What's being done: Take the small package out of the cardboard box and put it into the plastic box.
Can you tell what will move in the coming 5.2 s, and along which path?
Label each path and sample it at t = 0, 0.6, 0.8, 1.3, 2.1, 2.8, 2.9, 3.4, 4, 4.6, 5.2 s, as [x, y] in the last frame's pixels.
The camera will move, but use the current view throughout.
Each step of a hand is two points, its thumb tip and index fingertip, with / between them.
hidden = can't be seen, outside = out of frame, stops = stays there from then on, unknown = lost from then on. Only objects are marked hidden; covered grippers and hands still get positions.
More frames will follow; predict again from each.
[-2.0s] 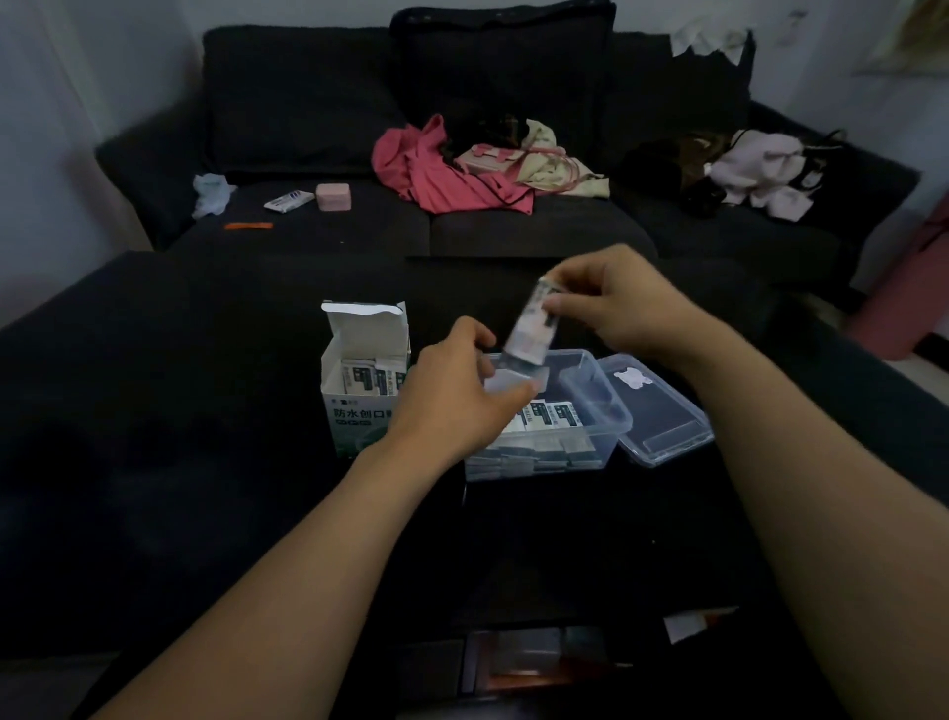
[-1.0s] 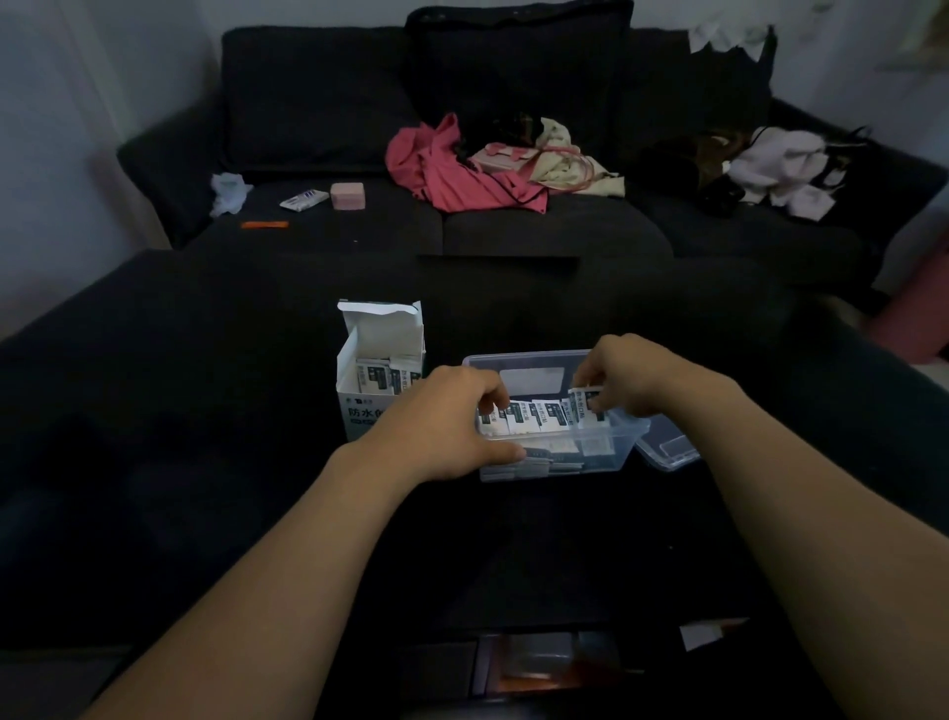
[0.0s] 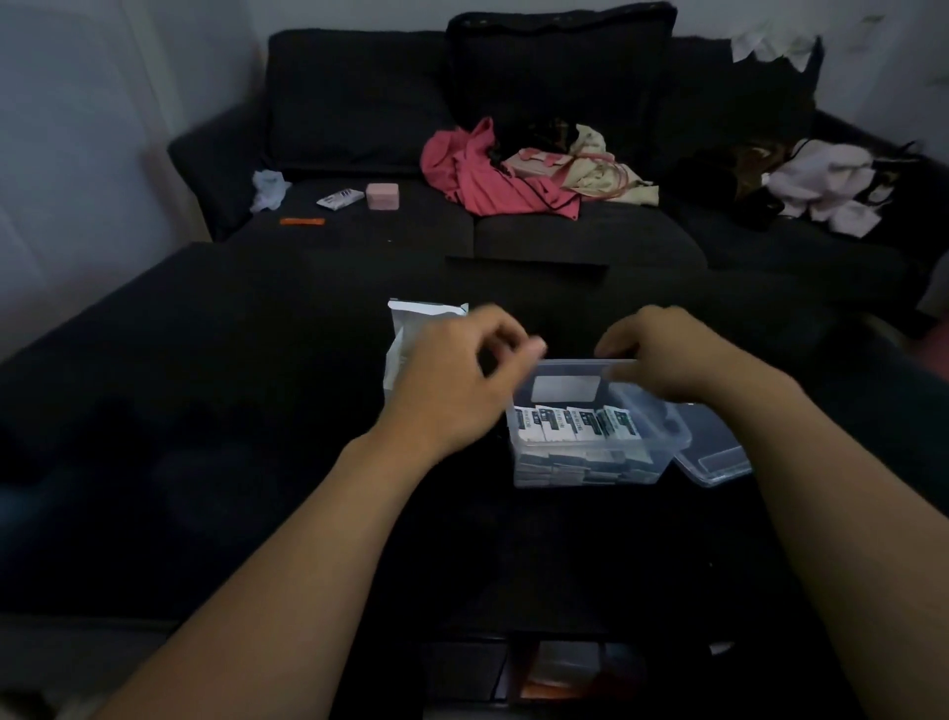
white and green cardboard box: [403, 356] [440, 402] [448, 405] [449, 409] [453, 400] [433, 378] stops
small white bandage packets: hidden hidden hidden hidden [449, 367] [482, 293] [481, 316] [498, 360] [485, 341] [523, 340] [610, 396]
left hand: [540, 345]/[529, 348] [416, 373]/[412, 363] [426, 379]/[421, 359] [433, 378]/[424, 360] [400, 335]/[409, 374] [431, 278]/[426, 288] [480, 308]/[475, 308] [522, 400]/[527, 402] [506, 389]/[521, 392] [558, 359]/[542, 363] [579, 471]/[559, 405]
right hand: [606, 372]/[600, 354] [454, 359]/[436, 341] [460, 365]/[440, 360] [446, 381]/[437, 381] [463, 338]/[448, 336] [509, 275]/[499, 269] [502, 300]/[491, 293] [504, 342]/[498, 333] [465, 331]/[471, 333] [534, 327]/[524, 329] [610, 378]/[603, 387]

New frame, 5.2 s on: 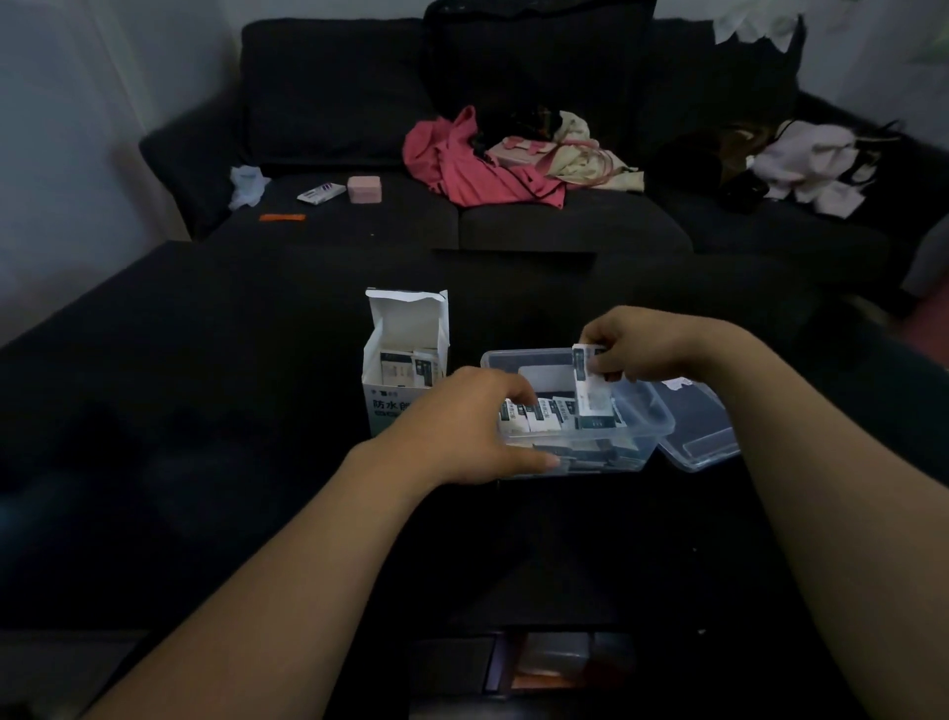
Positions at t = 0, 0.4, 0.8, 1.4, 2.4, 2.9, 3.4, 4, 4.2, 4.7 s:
white and green cardboard box: [403, 377] [403, 377] [403, 377] [403, 377] [417, 382] [424, 388] [415, 384] [397, 359] stops
small white bandage packets: [592, 384] [582, 407] [579, 411] [572, 415] hidden hidden hidden hidden hidden hidden
small white bandage packets: hidden hidden hidden hidden hidden hidden [420, 349] [458, 369] [454, 362] [465, 355]
left hand: [559, 462]/[539, 395] [543, 489]/[541, 420] [547, 489]/[549, 433] [550, 489]/[538, 441] [401, 353]/[401, 395] [404, 364]/[402, 399] [382, 358]/[381, 392] [453, 330]/[484, 366] [432, 307]/[488, 355] [446, 311]/[500, 366]
right hand: [592, 367]/[584, 375] [588, 394]/[577, 400] [578, 412]/[567, 402] [579, 430]/[558, 401] [430, 368]/[418, 347] [437, 365]/[426, 363] [428, 318]/[418, 313] [470, 341]/[467, 330] [479, 345]/[468, 319] [481, 327]/[459, 307]

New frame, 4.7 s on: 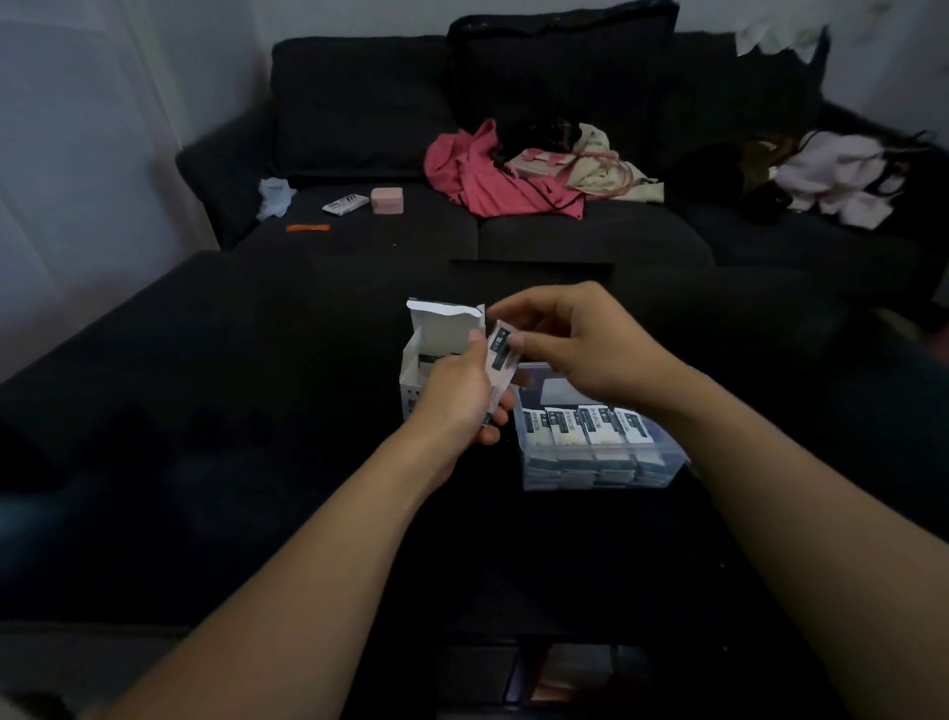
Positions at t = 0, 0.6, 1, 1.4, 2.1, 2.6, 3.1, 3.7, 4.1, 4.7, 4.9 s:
white and green cardboard box: [430, 365] [430, 365] [430, 365] [430, 365] [430, 365] [454, 394] stops
small white bandage packets: [500, 367] [648, 410] [644, 429] [642, 436] [633, 433] hidden hidden hidden hidden hidden hidden
left hand: [477, 323]/[529, 377] [579, 401]/[568, 406] [575, 429]/[559, 426] [579, 433]/[565, 429] [435, 319]/[399, 305] [437, 365]/[445, 379] [440, 363]/[437, 387] [434, 360]/[435, 388] [436, 359]/[436, 386] [429, 366]/[429, 387] [424, 370]/[426, 386]
right hand: [512, 339]/[490, 319] [648, 392]/[642, 398] [645, 412]/[628, 404] [642, 432]/[615, 403] [504, 345]/[497, 337] [480, 368]/[466, 361] [477, 367]/[458, 359] [461, 363]/[444, 347] [461, 365]/[447, 361] [468, 356]/[473, 347] [459, 346]/[461, 337]

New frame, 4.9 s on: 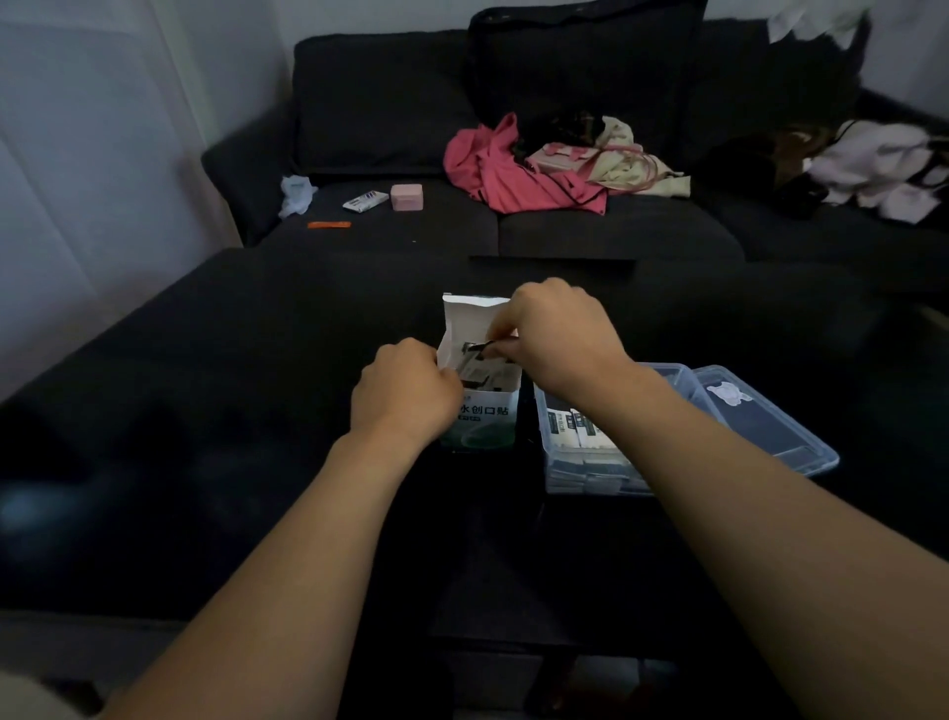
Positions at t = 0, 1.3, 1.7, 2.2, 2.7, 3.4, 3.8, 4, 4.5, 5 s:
white and green cardboard box: [482, 393] [489, 345] stops
small white bandage packets: [482, 364] [549, 370] [546, 369] [558, 370] [579, 376] [578, 372] [588, 362] [611, 377] [570, 420] [564, 427]
left hand: [447, 368]/[448, 385] [513, 329]/[577, 385] [520, 338]/[560, 372] [532, 350]/[556, 353] [548, 369]/[564, 347] [538, 357]/[562, 358] [533, 352]/[547, 345] [523, 354]/[536, 336] [527, 360]/[540, 335] [530, 346]/[548, 343]
right hand: [483, 344]/[486, 335] [566, 342]/[555, 341] [562, 352]/[555, 338] [566, 352]/[561, 338] [586, 348]/[576, 331] [588, 351]/[581, 333] [596, 338]/[593, 326] [618, 356]/[597, 339] [569, 413]/[550, 393] [564, 435]/[548, 398]

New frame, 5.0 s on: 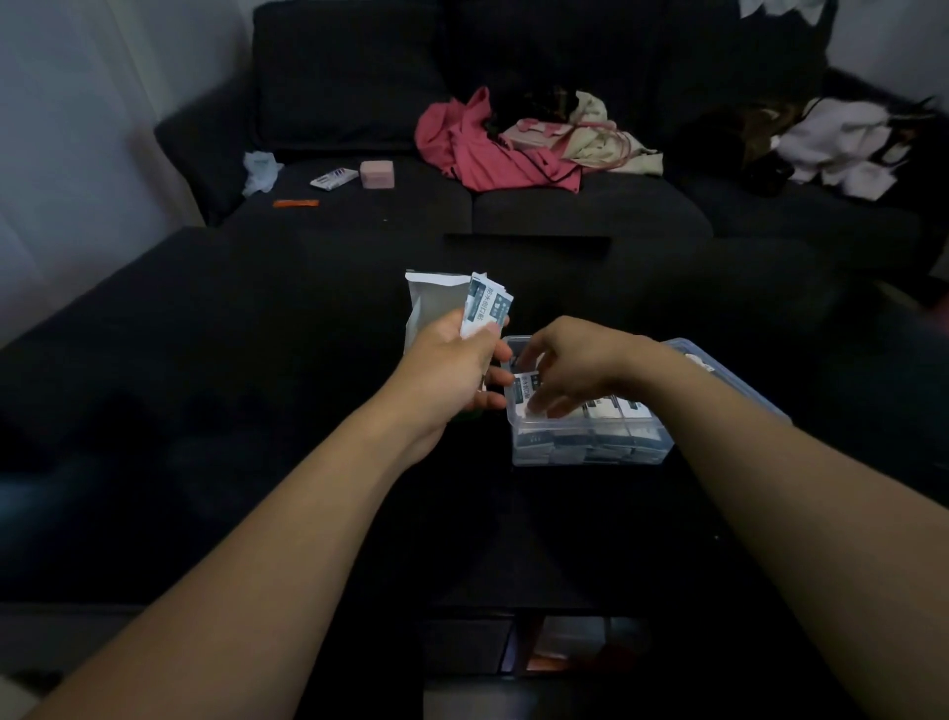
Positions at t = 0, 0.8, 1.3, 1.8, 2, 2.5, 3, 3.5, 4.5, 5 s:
white and green cardboard box: [432, 304] [432, 304] [432, 304] [432, 304] [432, 304] [432, 304] [448, 305] [443, 293] [461, 314] [453, 349]
small white bandage packets: [485, 313] [525, 342] [579, 337] [566, 398] [563, 404] [565, 405] hidden hidden hidden hidden
left hand: [492, 318]/[511, 315] [509, 315]/[550, 336] [510, 305]/[530, 324] [562, 409]/[539, 426] [566, 406]/[522, 438] [552, 334]/[533, 364] [415, 310]/[439, 324] [410, 298]/[445, 294] [444, 291]/[444, 331] [409, 307]/[406, 341]
right hand: [531, 407]/[516, 372] [536, 290]/[512, 284] [590, 310]/[571, 314] [565, 388]/[556, 387] [564, 400]/[547, 377] [553, 353]/[540, 332] [455, 341]/[445, 309] [438, 330]/[440, 299] [459, 336]/[477, 346] [478, 309]/[466, 280]

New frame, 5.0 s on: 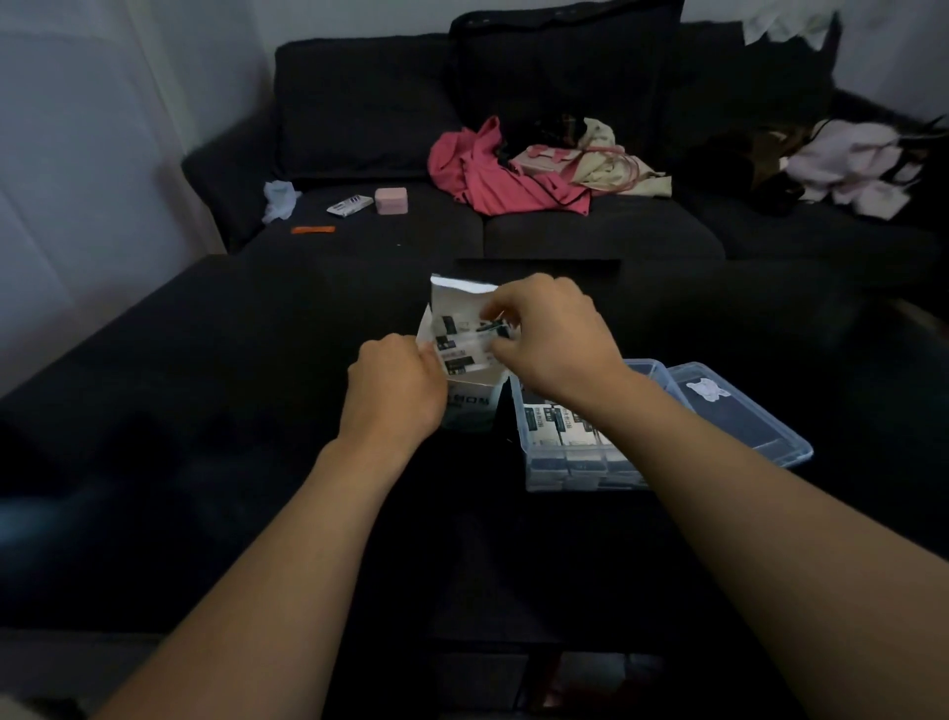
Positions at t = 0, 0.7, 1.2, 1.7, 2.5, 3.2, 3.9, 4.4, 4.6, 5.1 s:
white and green cardboard box: [469, 379] [457, 375] [457, 375] [457, 375] [457, 375] [457, 375] [457, 375] [456, 382] [464, 338] [468, 309]
small white bandage packets: [472, 341] [517, 373] [544, 378] [555, 372] [561, 362] [660, 414] [649, 429] hidden hidden hidden
left hand: [425, 336]/[421, 368] [460, 303]/[500, 350] [524, 348]/[569, 388] [536, 343]/[582, 363] [542, 328]/[560, 345] [590, 428]/[571, 420] [593, 410]/[579, 396] [422, 372]/[427, 381] [419, 334]/[438, 327] [421, 312]/[441, 296]
right hand: [492, 338]/[481, 309] [553, 363]/[537, 349] [563, 373]/[546, 328] [556, 354]/[536, 312] [566, 343]/[539, 334] [649, 393]/[631, 407] [641, 398]/[600, 377] [494, 388]/[443, 346] [507, 393]/[439, 334] [486, 386]/[440, 336]

